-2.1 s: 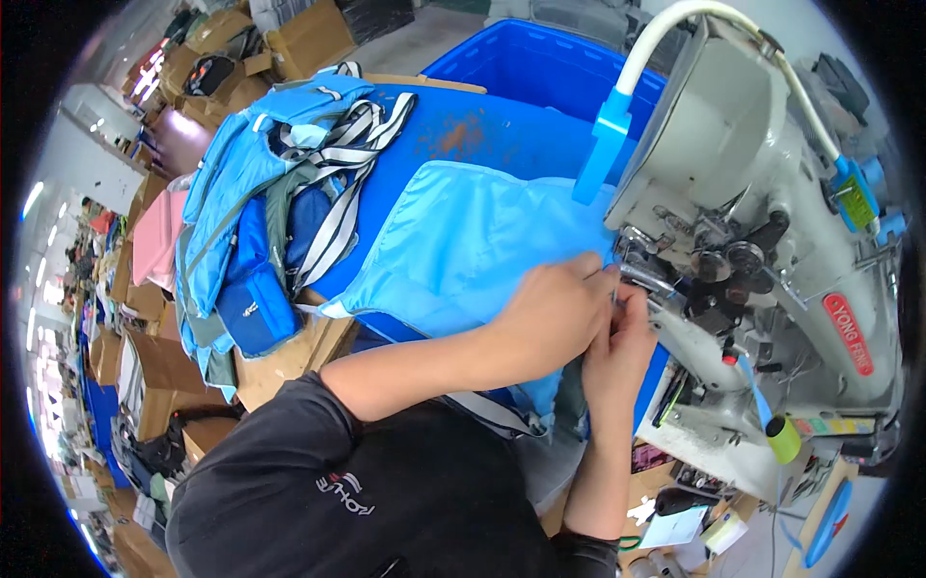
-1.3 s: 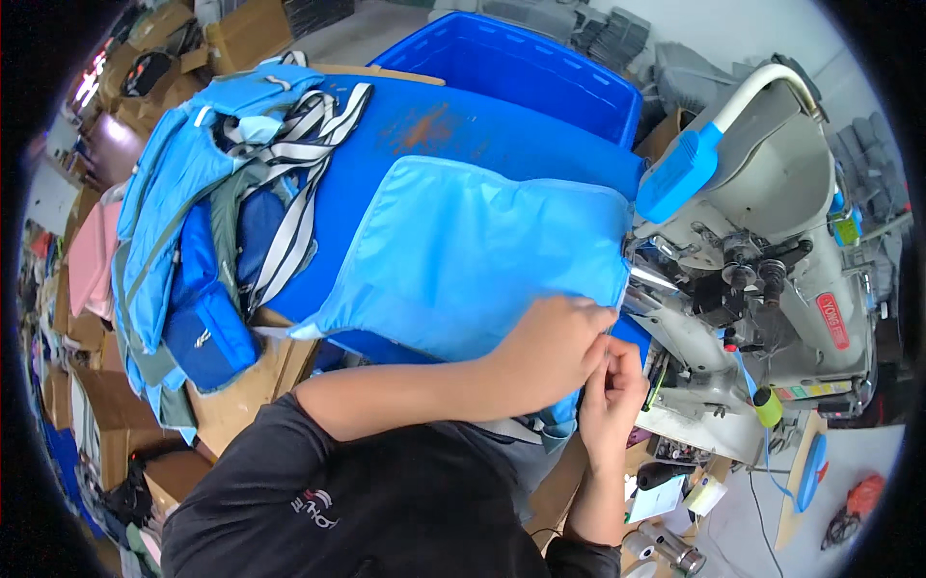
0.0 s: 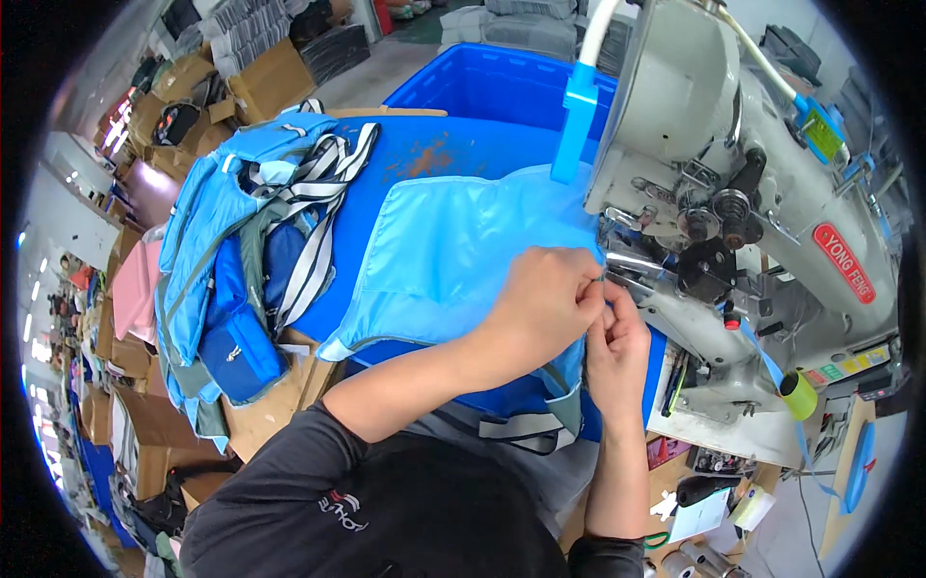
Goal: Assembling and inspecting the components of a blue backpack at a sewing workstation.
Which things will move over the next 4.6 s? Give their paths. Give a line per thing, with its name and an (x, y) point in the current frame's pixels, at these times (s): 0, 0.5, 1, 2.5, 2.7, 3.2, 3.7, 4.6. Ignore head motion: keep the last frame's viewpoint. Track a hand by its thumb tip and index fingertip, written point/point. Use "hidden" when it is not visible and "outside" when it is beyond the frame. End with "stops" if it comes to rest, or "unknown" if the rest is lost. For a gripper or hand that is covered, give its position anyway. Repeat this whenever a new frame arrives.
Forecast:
light blue backpack with striped strap: (470, 267) (481, 261) (486, 259) (479, 239) (479, 237) (488, 242) (489, 225) (494, 236)
left hand: (590, 288)/(587, 283) (581, 371)/(587, 299) (563, 357)/(575, 317) (594, 309)/(601, 284) (579, 330)/(580, 293) (571, 331)/(589, 300) (567, 308)/(594, 279) (567, 319)/(595, 279)
right hand: (585, 307)/(584, 287) (585, 312)/(578, 289) (587, 341)/(594, 326) (594, 300)/(590, 289) (593, 303)/(591, 302) (593, 307)/(587, 302) (589, 294)/(584, 282) (590, 308)/(586, 283)

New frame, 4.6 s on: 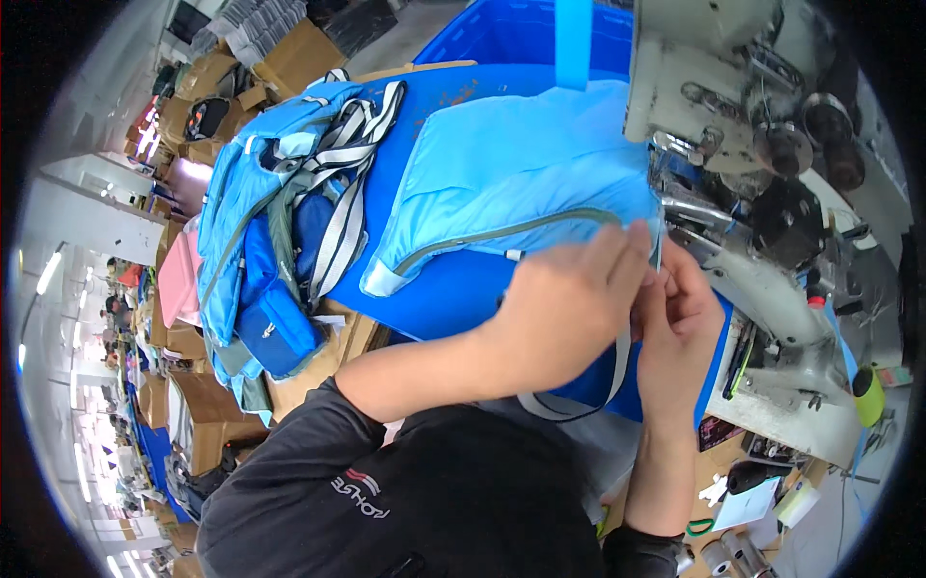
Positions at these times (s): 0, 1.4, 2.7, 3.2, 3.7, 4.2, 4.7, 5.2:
light blue backpack with striped strap: (521, 181) (509, 152) (508, 159) (508, 156) (507, 153) (507, 145) (503, 145) (515, 138)
left hand: (615, 279)/(647, 229) (611, 251)/(593, 234) (620, 277)/(653, 241) (615, 280)/(643, 245) (627, 278)/(646, 236) (623, 239)/(648, 208) (630, 228)/(653, 197) (628, 224)/(648, 197)
right hand: (642, 266)/(637, 235) (651, 254)/(653, 264) (663, 258)/(653, 260) (674, 237)/(658, 264) (663, 242)/(651, 268) (671, 226)/(657, 249) unknown

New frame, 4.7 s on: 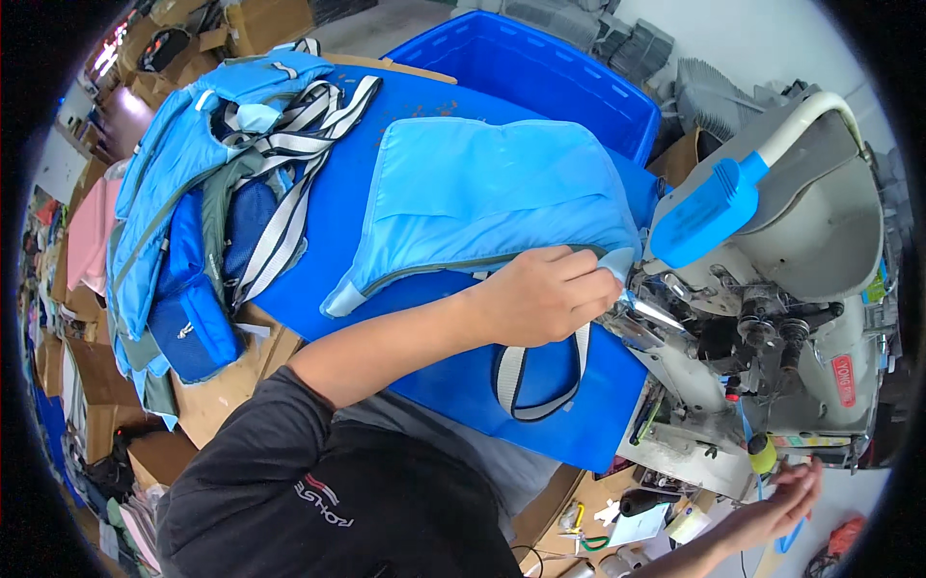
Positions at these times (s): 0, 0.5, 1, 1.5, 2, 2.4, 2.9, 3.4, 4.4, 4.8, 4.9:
left hand: (589, 307)/(617, 286) (587, 301)/(612, 283) (590, 300)/(614, 283) (573, 294)/(615, 279) (569, 298)/(612, 288) (562, 301)/(607, 294) (577, 327)/(615, 311) (573, 327)/(606, 322) (588, 324)/(610, 316) (592, 319)/(611, 310) (598, 320)/(613, 311)
right hand: (806, 476)/(813, 456) (870, 436)/(872, 435) (838, 448)/(837, 434) (740, 401)/(749, 399) (569, 332)/(594, 330) (581, 311)/(584, 327) (595, 325)/(595, 325) (594, 325)/(595, 326) (607, 317)/(600, 317) (612, 317)/(604, 314) (615, 318)/(607, 315)

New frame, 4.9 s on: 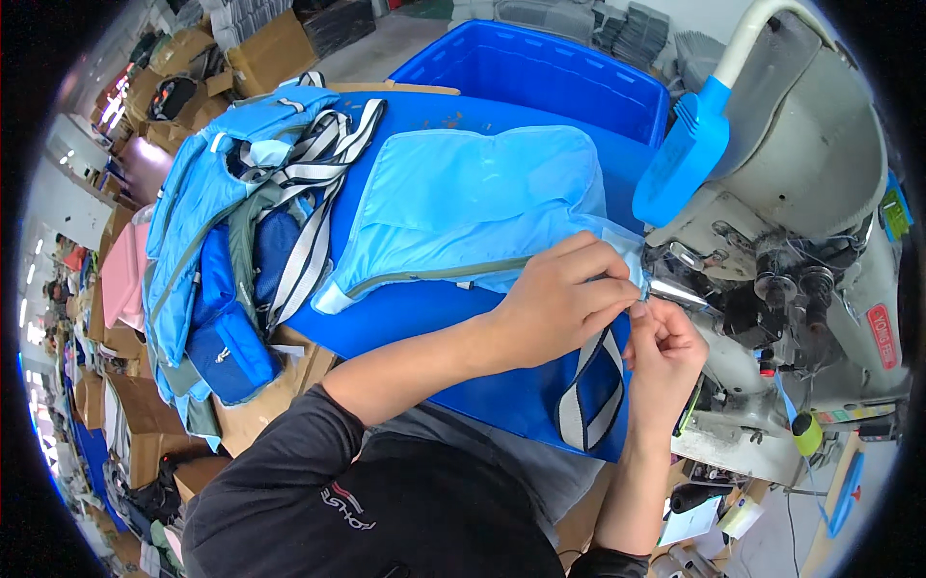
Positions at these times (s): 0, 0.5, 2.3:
left hand: (620, 308)/(633, 295) (611, 332)/(634, 299) (625, 297)/(645, 272)

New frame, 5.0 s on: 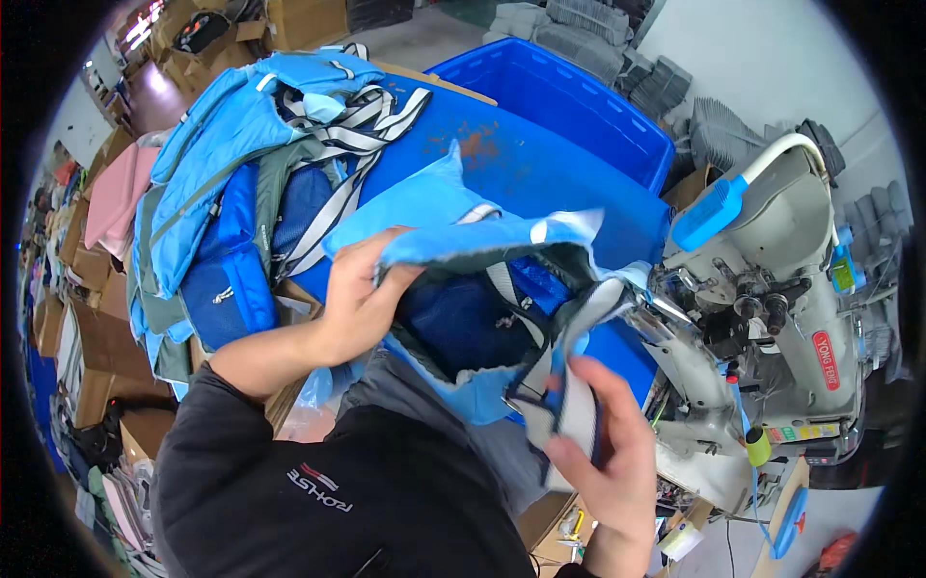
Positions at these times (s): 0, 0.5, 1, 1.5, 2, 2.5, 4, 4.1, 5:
light blue backpack with striped strap: (470, 289) (474, 321) (480, 338) (495, 349) (486, 352) (482, 370) (489, 390) (490, 387) (496, 374)
left hand: (422, 274)/(429, 242) (403, 390)/(436, 345) (587, 296)/(611, 265) (600, 295)/(631, 288) (626, 309)/(638, 301) (610, 324)/(621, 306) (621, 334)/(631, 325) (621, 334)/(631, 325) (599, 349)/(616, 326)
right hand: (536, 448)/(570, 368) (523, 372)/(522, 339) (607, 307)/(616, 319) (602, 315)/(617, 324) (605, 314)/(606, 319) (614, 321)/(617, 316) (613, 334)/(627, 305) (617, 331)/(628, 303) (614, 342)/(621, 329)

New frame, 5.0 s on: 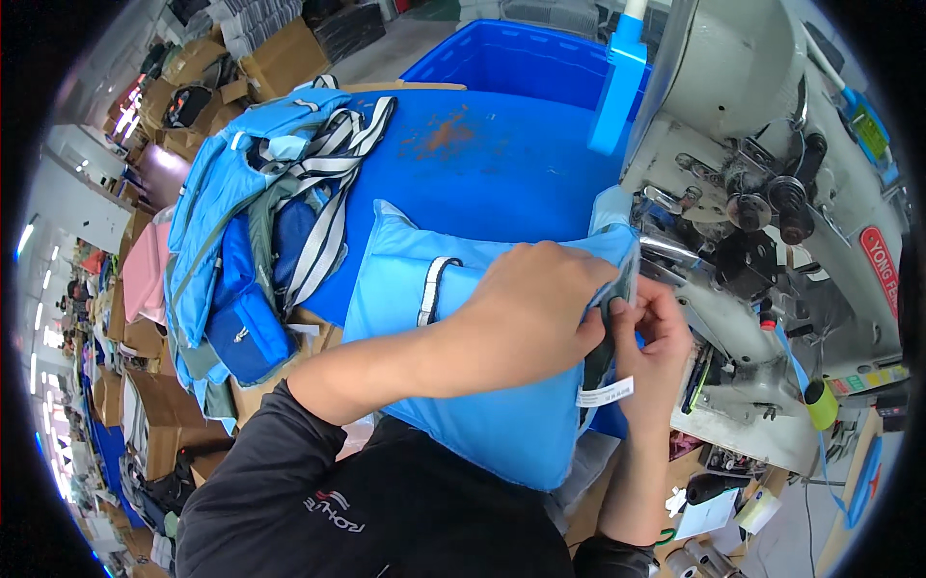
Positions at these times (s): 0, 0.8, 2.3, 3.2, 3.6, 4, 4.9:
light blue backpack with striped strap: (477, 361) (502, 343) (491, 301) (492, 270) (494, 249) (509, 260) (501, 253)
left hand: (588, 313)/(605, 282) (632, 303)/(638, 272) (584, 434)/(609, 398) (589, 394)/(613, 357) (565, 313)/(609, 279) (572, 343)/(623, 312) (567, 327)/(626, 285)
right hand: (615, 301)/(620, 284) (634, 288)/(629, 273) (614, 344)/(621, 306) (634, 321)/(633, 251) (581, 335)/(609, 317) (602, 354)/(618, 365) (595, 361)/(608, 324)

